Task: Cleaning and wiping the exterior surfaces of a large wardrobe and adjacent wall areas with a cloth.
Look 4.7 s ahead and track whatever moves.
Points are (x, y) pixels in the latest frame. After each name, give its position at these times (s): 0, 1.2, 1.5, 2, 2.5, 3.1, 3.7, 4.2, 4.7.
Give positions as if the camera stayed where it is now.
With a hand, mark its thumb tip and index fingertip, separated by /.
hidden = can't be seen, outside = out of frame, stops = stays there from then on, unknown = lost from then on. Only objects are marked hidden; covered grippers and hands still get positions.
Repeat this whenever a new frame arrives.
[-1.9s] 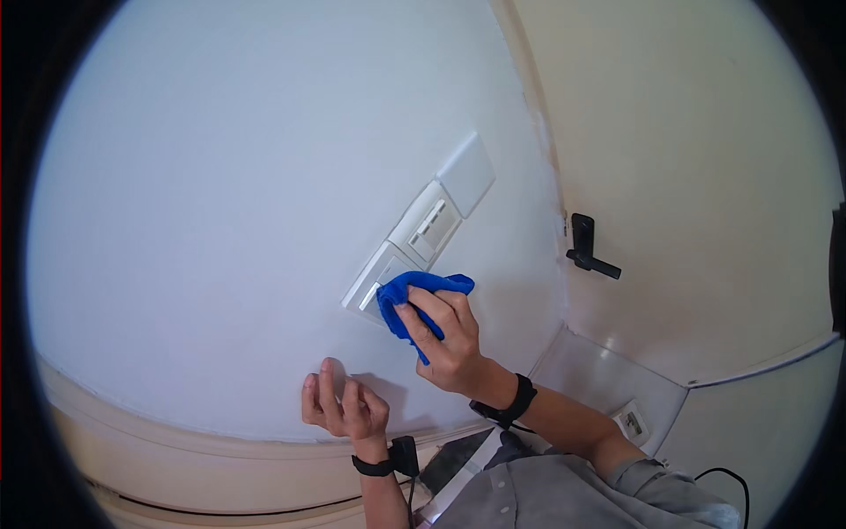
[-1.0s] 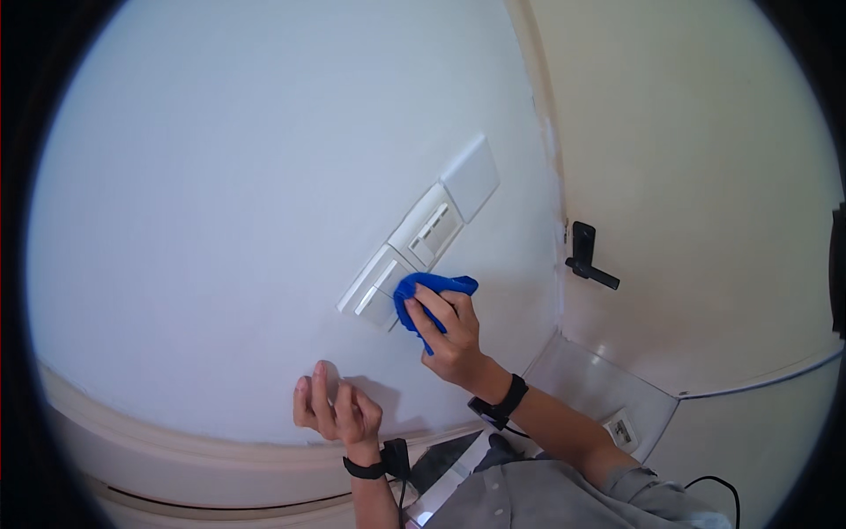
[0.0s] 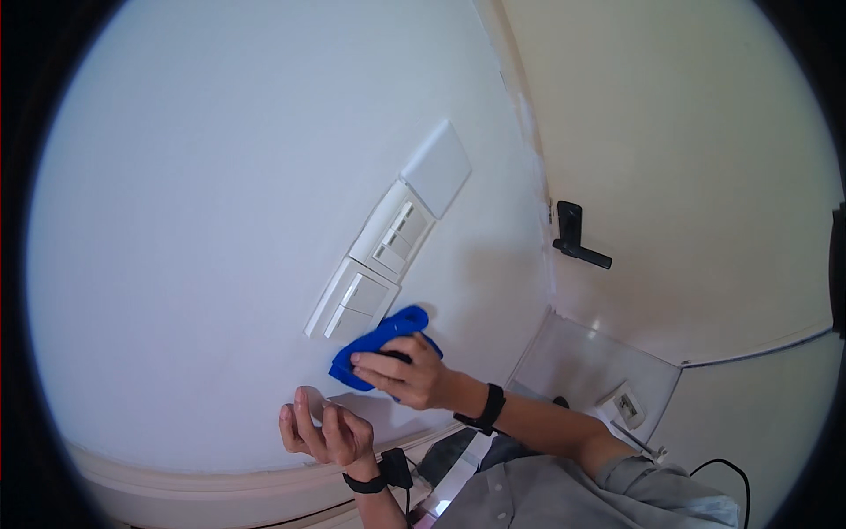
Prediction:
blue cleaning cloth: (379, 345) (397, 317) (470, 219) (401, 311) (502, 375) (566, 288) (632, 70) (630, 43) outside
left hand: (324, 412)/(326, 405) (320, 406)/(326, 402) (320, 410)/(324, 402) (311, 409)/(318, 405) (427, 404)/(427, 396) (551, 316)/(546, 306) (575, 249)/(579, 240) (589, 241)/(591, 240) (587, 281)/(587, 276)
right hand: (376, 376)/(357, 367) (413, 343)/(375, 298) (475, 205)/(489, 180) (400, 351)/(393, 310) (495, 365)/(494, 346) (565, 268)/(572, 248) (619, 99)/(591, 61) (615, 64)/(588, 31) (583, 28)/outside

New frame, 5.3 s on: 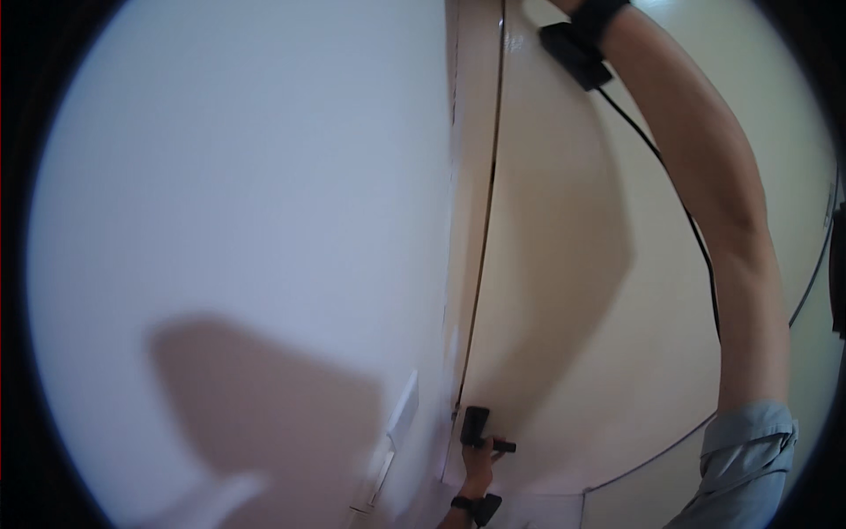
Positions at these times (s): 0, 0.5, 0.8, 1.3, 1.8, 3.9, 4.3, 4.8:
blue cleaning cloth: (505, 140) (505, 354) (509, 347) (558, 0) (708, 13) (779, 110) (782, 125) hidden
left hand: (493, 439)/(488, 435) (507, 464)/(503, 459) (501, 424)/(497, 419) (538, 391)/(532, 386) (495, 357)/(491, 351) (487, 370)/(487, 373) (531, 283)/(531, 287) (602, 194)/(597, 201)
right hand: outside (493, 406)/(496, 392) (503, 360)/(502, 352) (536, 15)/outside outside (777, 105)/(776, 96) (777, 126)/(781, 120) unknown

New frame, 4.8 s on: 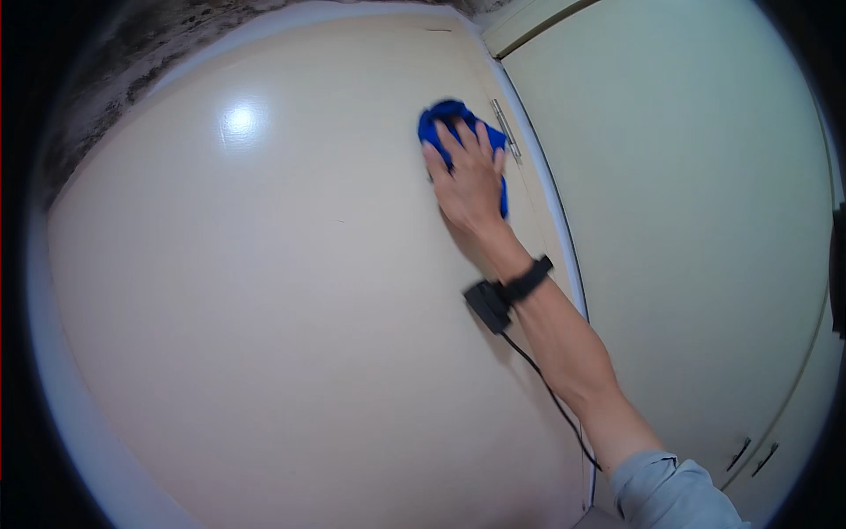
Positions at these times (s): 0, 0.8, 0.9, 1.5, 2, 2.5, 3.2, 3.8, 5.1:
blue cleaning cloth: (460, 139) (410, 132) (328, 215) (219, 188) (218, 347) (260, 478) (125, 347) outside outside
right hand: (418, 162)/(430, 136) (372, 150)/(385, 118) (311, 269)/(304, 225) (197, 261)/(183, 212) (230, 394)/(204, 381) (294, 524)/(249, 502) (124, 395)/(105, 365) outside outside/(401, 528)

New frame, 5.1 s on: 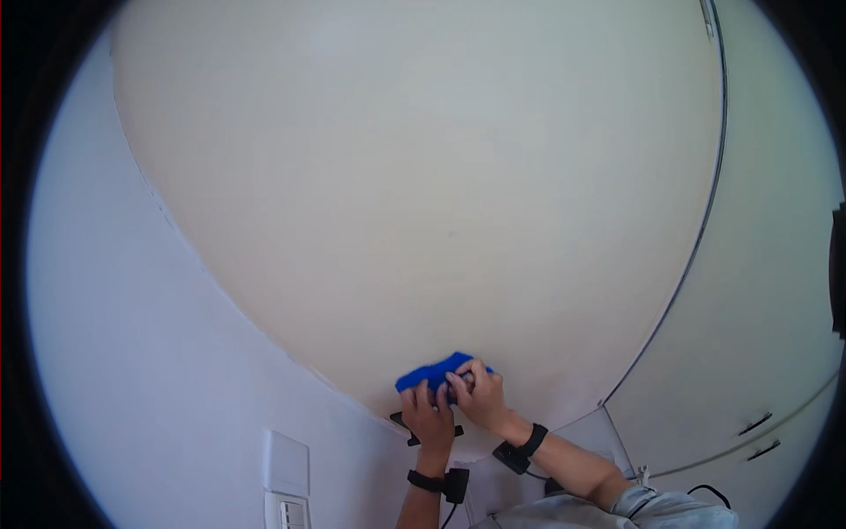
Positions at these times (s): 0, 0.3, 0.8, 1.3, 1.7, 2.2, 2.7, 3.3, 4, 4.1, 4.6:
blue cleaning cloth: (440, 374) (431, 165) (515, 345) (522, 98) (552, 285) (597, 133) (681, 132) (635, 270) (669, 207) (672, 193) (715, 124)
left hand: (439, 386)/(425, 378) (440, 192)/(423, 169) (508, 354)/(503, 349) (520, 105)/(508, 79) (562, 296)/(560, 285) (600, 148)/(594, 120) (682, 131)/(675, 123) (629, 282)/(625, 270) (671, 230)/(670, 217) (665, 208)/(666, 191) (720, 146)/(716, 140)
right hand: (451, 375)/(458, 368) (465, 173)/(475, 159) (522, 348)/(529, 341) (551, 106)/(552, 100) (573, 296)/(579, 283) (618, 152)/(624, 131) (701, 133)/(704, 108) (644, 275)/(649, 254) (678, 225)/(686, 201) (679, 201)/(687, 176) (715, 146)/(718, 131)

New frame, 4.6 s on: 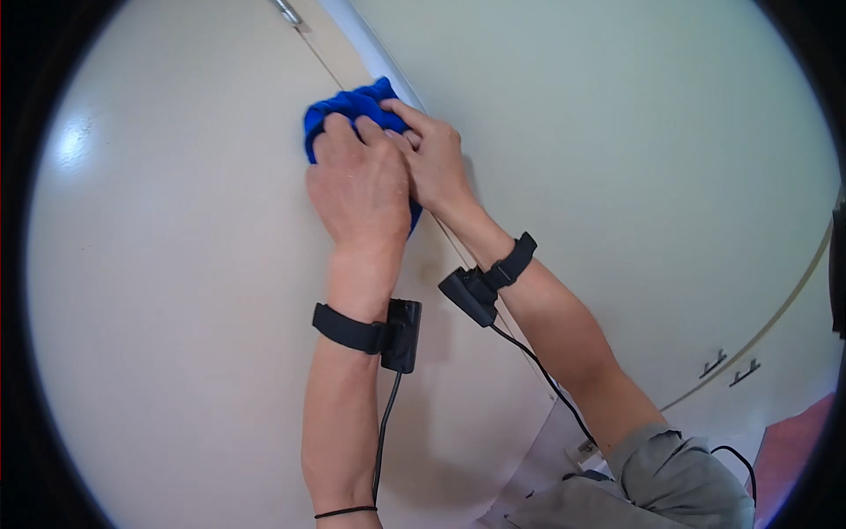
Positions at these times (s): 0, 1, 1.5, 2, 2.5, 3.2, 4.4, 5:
blue cleaning cloth: (360, 122) (271, 113) (451, 277) (308, 245) (516, 260) (391, 364) (257, 320) (374, 387)
left hand: (380, 145)/(366, 146) (271, 150)/(257, 131) (450, 298)/(440, 296) (320, 284)/(294, 263) (523, 293)/(516, 274) (395, 390)/(375, 378) (260, 347)/(249, 338) (376, 399)/(361, 393)
right hand: (388, 142)/(384, 117) (280, 130)/(282, 84) (434, 303)/(452, 275) (323, 257)/(317, 211) (515, 275)/(532, 247) (396, 370)/(411, 337) (277, 336)/(274, 304) (394, 387)/(397, 373)

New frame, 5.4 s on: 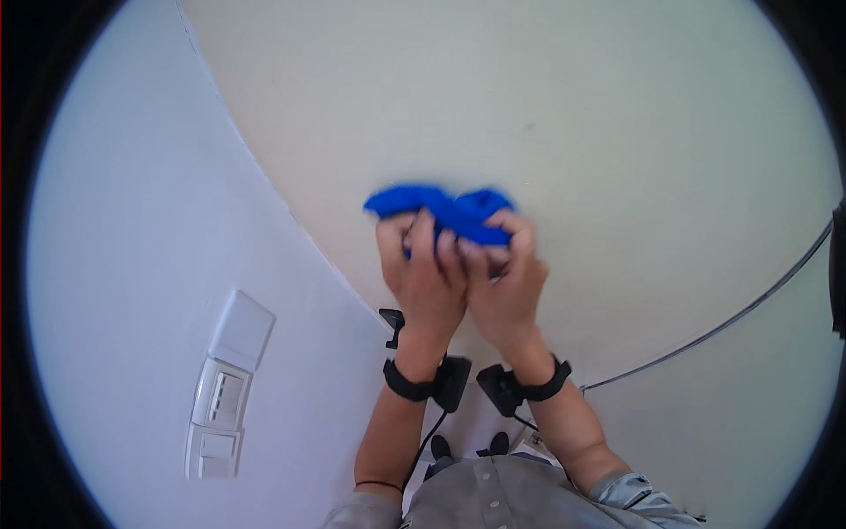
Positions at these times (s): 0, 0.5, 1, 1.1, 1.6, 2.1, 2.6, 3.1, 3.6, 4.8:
blue cleaning cloth: (443, 214) (439, 309) (356, 222) (365, 270) (416, 311) (510, 260) (446, 299) (466, 309) (513, 288) (511, 310)
white long-handled dustpan with broom: (531, 444) (531, 444) (531, 444) (531, 444) (531, 444) (531, 444) (531, 444) (531, 444) (541, 455) outside
left hand: (446, 238)/(433, 215) (436, 322)/(428, 308) (351, 242)/(343, 225) (361, 279)/(355, 270) (411, 321)/(409, 315) (500, 283)/(499, 266) (445, 306)/(429, 298) (478, 302)/(448, 300) (529, 279)/(501, 268) (513, 300)/(499, 293)
right hand: (471, 246)/(492, 222) (457, 325)/(464, 312) (377, 253)/(381, 221) (383, 287)/(382, 263) (430, 325)/(428, 310) (527, 278)/(542, 262) (462, 329)/(465, 302) (576, 475)/(596, 472) (528, 521)/(536, 523) outside

